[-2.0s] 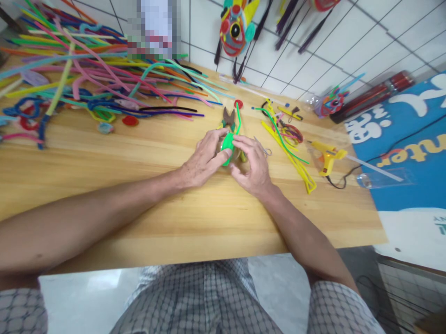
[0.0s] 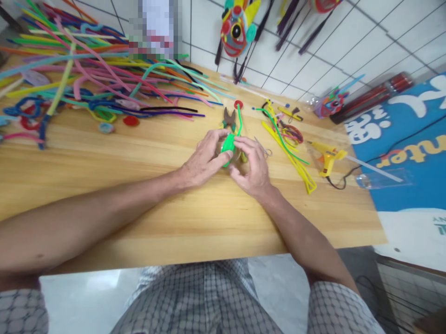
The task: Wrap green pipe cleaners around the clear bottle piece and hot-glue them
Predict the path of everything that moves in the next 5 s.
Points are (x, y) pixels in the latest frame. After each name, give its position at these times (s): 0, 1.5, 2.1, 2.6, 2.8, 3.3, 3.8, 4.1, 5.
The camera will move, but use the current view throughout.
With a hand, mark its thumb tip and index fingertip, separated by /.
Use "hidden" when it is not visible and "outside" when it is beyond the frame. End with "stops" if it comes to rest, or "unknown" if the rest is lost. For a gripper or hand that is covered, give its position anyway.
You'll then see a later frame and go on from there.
left hand: (230, 154)/(231, 136) (228, 163)/(232, 134) (230, 157)/(232, 135) (228, 154)/(231, 137) (227, 155)/(230, 138) (228, 156)/(232, 138) (228, 157)/(233, 140) (228, 157)/(232, 140) (231, 162)/(233, 138)

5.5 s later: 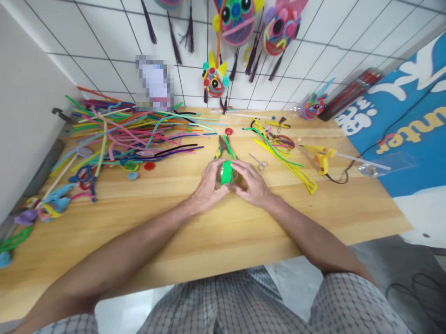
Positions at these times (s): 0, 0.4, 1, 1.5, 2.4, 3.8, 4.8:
yellow hot glue gun: (323, 156) (323, 156) (323, 156) (323, 156) (323, 156) (322, 154) (262, 166)
right hand: (233, 184)/(229, 163) (234, 183)/(229, 163) (230, 182)/(225, 163) (232, 182)/(228, 161) (232, 185)/(227, 165) (315, 160)/(322, 158) (255, 173)/(258, 176)

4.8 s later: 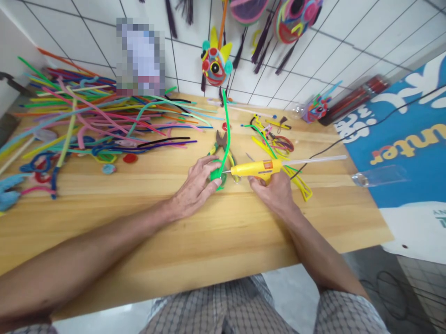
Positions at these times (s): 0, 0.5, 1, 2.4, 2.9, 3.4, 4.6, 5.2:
yellow hot glue gun: (260, 170) (260, 171) (264, 172) (263, 172) (323, 146) hidden (317, 164) (317, 164)
right hand: (251, 176)/(254, 179) (254, 178)/(256, 180) (257, 179)/(257, 181) (255, 178)/(257, 178) (312, 153)/(315, 155) unknown

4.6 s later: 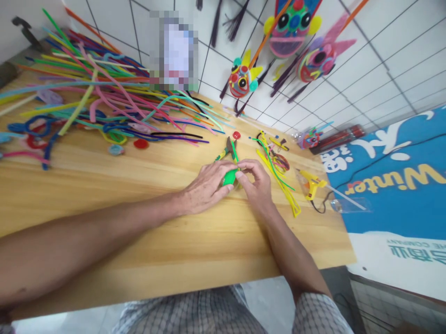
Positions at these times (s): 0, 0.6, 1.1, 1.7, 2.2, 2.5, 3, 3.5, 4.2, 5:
right hand: (237, 172)/(237, 168) (236, 174)/(236, 169) (237, 174)/(239, 172) (238, 175)/(237, 176) (229, 189)/(232, 171) stops

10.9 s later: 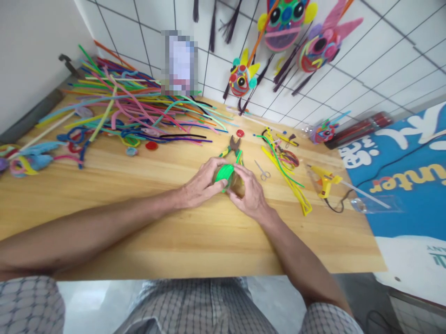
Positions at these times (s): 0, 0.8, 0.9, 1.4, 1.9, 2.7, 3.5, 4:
right hand: (230, 188)/(234, 167) (231, 187)/(231, 166) (230, 187)/(230, 167) (230, 187)/(231, 169) (232, 187)/(231, 168) (231, 186)/(230, 168) (295, 184)/(288, 190) (318, 180)/(323, 181)

